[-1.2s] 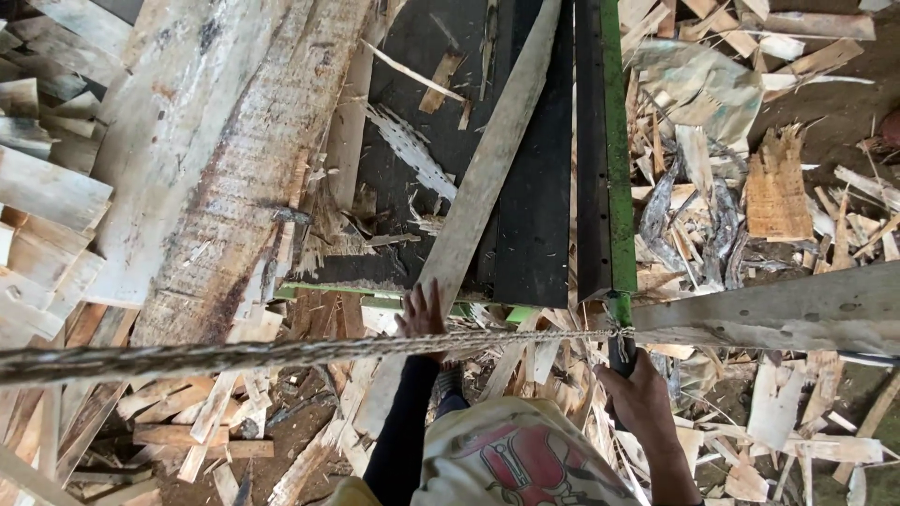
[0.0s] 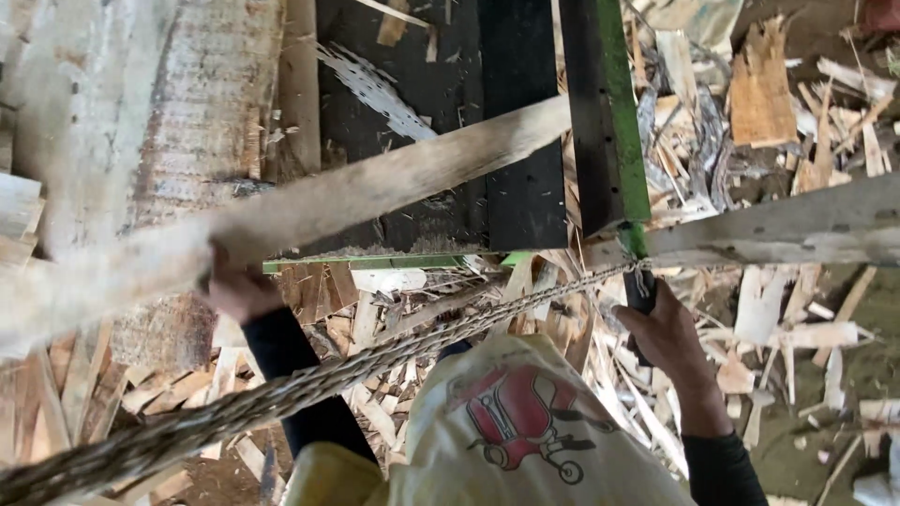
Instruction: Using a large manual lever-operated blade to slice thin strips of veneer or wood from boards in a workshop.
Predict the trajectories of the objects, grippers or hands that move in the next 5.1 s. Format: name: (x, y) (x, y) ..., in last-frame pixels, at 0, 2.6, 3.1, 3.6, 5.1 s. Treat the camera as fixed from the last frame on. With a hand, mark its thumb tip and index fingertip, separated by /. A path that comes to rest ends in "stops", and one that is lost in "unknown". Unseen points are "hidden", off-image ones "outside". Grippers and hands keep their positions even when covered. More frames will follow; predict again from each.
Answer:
wide rough brown-streaked veneer sheet: (200, 134) (200, 134) (207, 141) (233, 151) (472, 135)
green lever blade with black handle: (607, 105) hidden hidden (587, 43) (588, 77)
left hand: (220, 242)/(218, 241) (35, 331)/outside (190, 368)/(196, 377) (252, 317)/(259, 307) (451, 284)/(445, 267)

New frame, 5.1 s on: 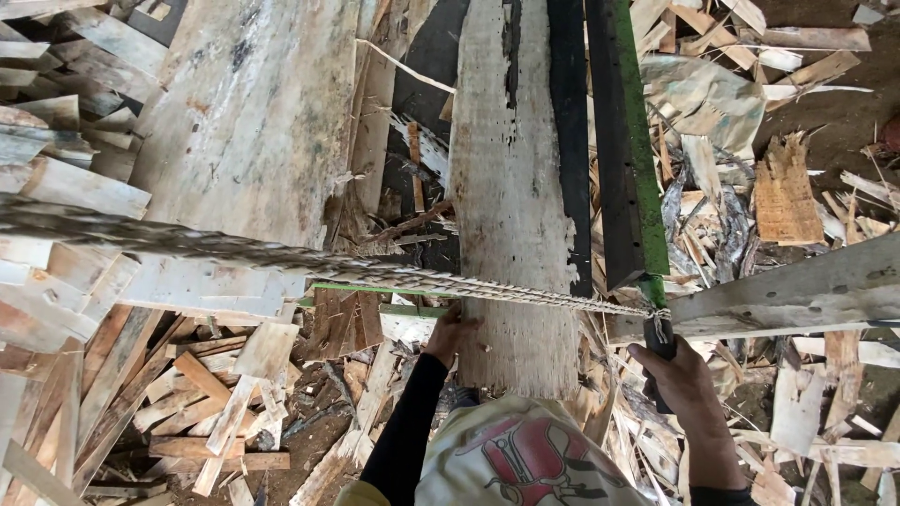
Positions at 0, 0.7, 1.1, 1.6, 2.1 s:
wide rough brown-streaked veneer sheet: (512, 190) (467, 119) (532, 164) (531, 183) (536, 165)
green lever blade with black handle: (626, 148) (635, 149) (634, 151) (637, 162) (623, 153)
left hand: (478, 322)/(473, 306) (475, 290)/(488, 259) (548, 311)/(537, 277) (471, 330)/(476, 315) (492, 305)/(491, 285)

